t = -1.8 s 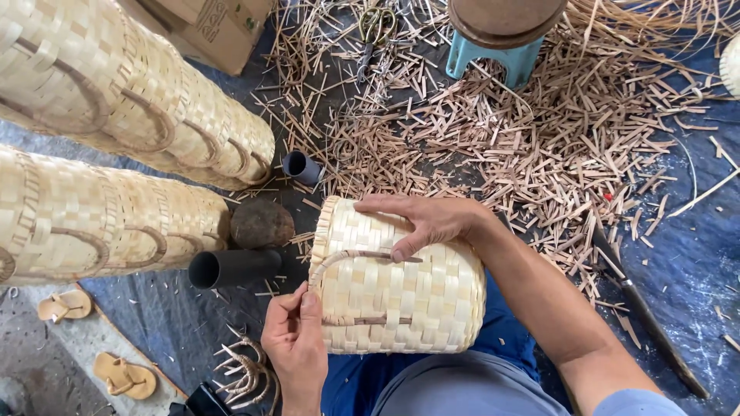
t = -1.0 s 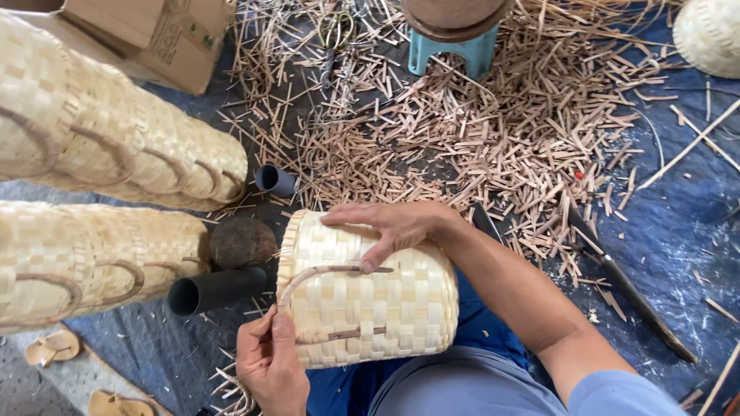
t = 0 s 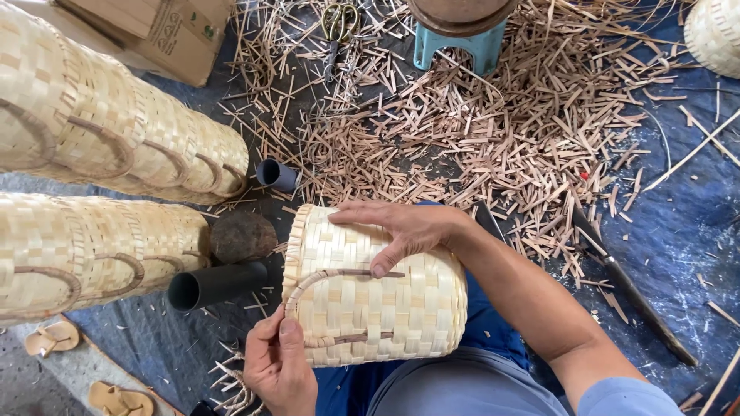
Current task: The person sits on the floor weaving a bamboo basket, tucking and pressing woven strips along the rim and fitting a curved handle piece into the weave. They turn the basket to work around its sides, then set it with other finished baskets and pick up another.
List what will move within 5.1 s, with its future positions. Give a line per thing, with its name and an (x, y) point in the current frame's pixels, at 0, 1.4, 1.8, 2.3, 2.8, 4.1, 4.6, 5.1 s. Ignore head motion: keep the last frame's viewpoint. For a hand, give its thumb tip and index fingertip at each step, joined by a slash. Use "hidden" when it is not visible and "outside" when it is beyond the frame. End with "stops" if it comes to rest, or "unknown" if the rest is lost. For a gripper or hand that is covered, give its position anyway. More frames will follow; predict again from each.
woven bamboo basket with handle: (375, 289) (349, 337) (350, 326) (342, 330) (344, 332) (360, 335) stops
curved handle piece: (290, 304) (271, 294) (278, 277) (240, 309) (237, 318) (269, 312) (279, 290) (286, 285)
left hand: (289, 322)/(286, 310) (258, 290)/(279, 265) (267, 278)/(284, 257) (225, 294)/(258, 271) (219, 302)/(256, 274) (261, 297)/(295, 263) (266, 270)/(300, 261) (275, 268)/(301, 265)
right hand: (380, 281)/(333, 219) (293, 291)/(310, 272) (309, 279)/(324, 264) (268, 303)/(281, 284) (265, 314)/(281, 295) (292, 300)/(302, 284) (303, 288)/(319, 276) (306, 278)/(331, 266)

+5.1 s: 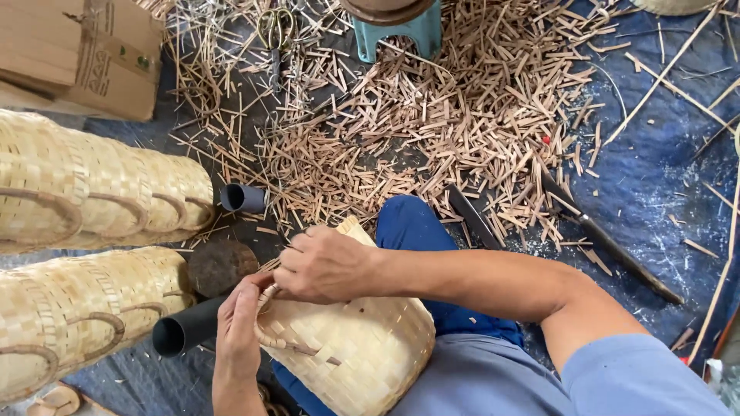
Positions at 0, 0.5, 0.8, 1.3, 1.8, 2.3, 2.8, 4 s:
woven bamboo basket with handle: (350, 333) (355, 324) (355, 332) (350, 334) (355, 334) (396, 289) (385, 302) (400, 294)
curved handle piece: (264, 303) (289, 287) (302, 282) (296, 283) (301, 280) (325, 355) (315, 363) (321, 336)
left hand: (249, 288)/(277, 278) (275, 277)/(290, 277) (290, 265)/(290, 282) (288, 266)/(288, 283) (281, 257)/(280, 290) (306, 369)/(320, 340) (325, 359)/(311, 339) (375, 363)/(341, 344)
right hand: (281, 291)/(304, 274) (305, 289)/(328, 276) (314, 289)/(340, 280) (301, 296)/(327, 279) (330, 264)/(344, 246) (356, 239)/(337, 213) (345, 247)/(333, 225) (367, 237)/(349, 223)

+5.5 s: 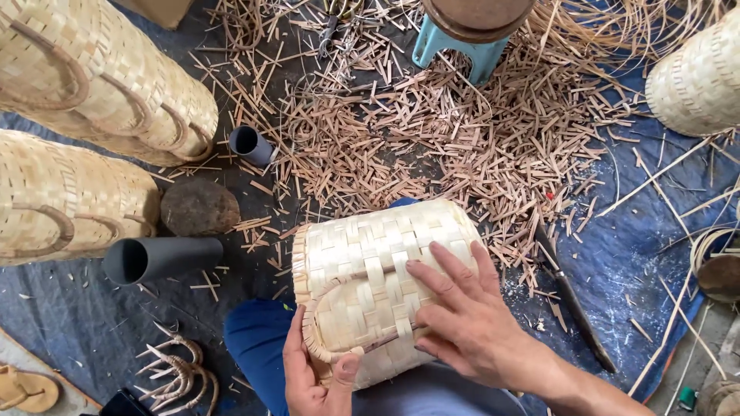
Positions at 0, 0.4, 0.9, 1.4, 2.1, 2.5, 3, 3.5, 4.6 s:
woven bamboo basket with handle: (387, 289) (385, 288) (384, 286) (392, 291) (390, 285) (387, 287) (386, 283) (347, 335) (342, 336)
curved handle piece: (311, 321) (307, 320) (312, 334) (316, 343) (310, 329) (310, 325) (305, 312) (288, 251) (307, 267)
left hand: (355, 351)/(301, 310) (346, 347)/(299, 308) (350, 362)/(300, 323) (314, 355)/(313, 313) (328, 343)/(320, 302) (324, 341)/(315, 306) (309, 314)/(297, 300) (318, 293)/(287, 246) (299, 273)/(296, 258)
right hand: (418, 344)/(425, 323) (410, 339)/(418, 324) (441, 328)/(444, 301) (444, 254)/(430, 215) (437, 231)/(425, 204) (430, 232)/(420, 203) (435, 239)/(425, 207) (322, 243)/(304, 225) (319, 274)/(308, 246)

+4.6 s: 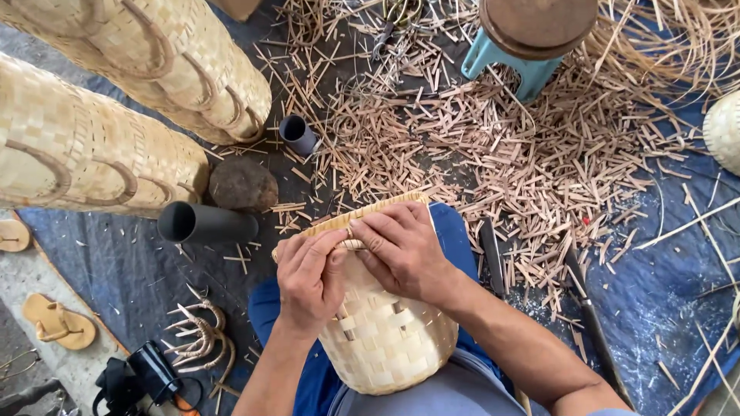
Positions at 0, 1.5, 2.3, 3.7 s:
woven bamboo basket with handle: (376, 312) (398, 277) (413, 274) (373, 156)
curved handle piece: (350, 244) (312, 304) (329, 298) hidden
left hand: (343, 248)/(342, 234) (363, 335)/(302, 285) (372, 328)/(317, 290) (270, 223)/(242, 194)
right hand: (359, 252)/(354, 224) (417, 212)/(409, 199) (436, 214)/(416, 205) (485, 163)/(486, 104)

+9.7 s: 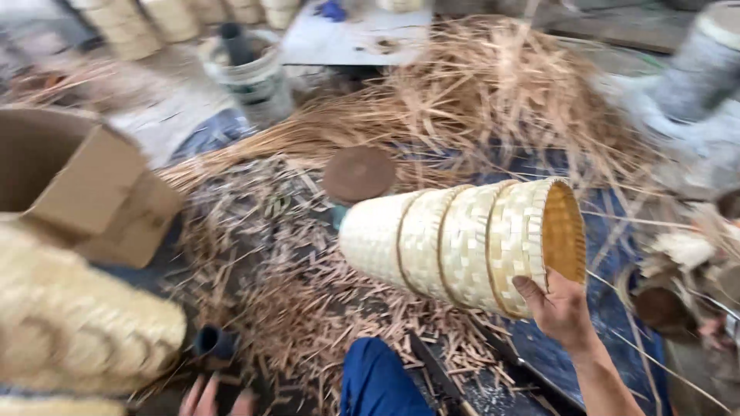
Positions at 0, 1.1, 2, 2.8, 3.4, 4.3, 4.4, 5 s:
plain woven bamboo basket: (376, 237) (285, 292) (292, 297) (300, 324) (316, 359) (342, 394) outside outside
plain woven bamboo basket: (428, 244) (355, 286) (378, 288) (456, 234) (468, 205) stops
short stack of nested baskets: (509, 247) (439, 272) (553, 269) (553, 269) (553, 269) (553, 269) (553, 269) hidden
right hand: (516, 281)/(516, 268) (457, 310)/(461, 298) (447, 309)/(453, 286) (457, 274)/(462, 276) (403, 284)/(403, 262) (383, 319)/(364, 318) (371, 348)/(354, 323) outside

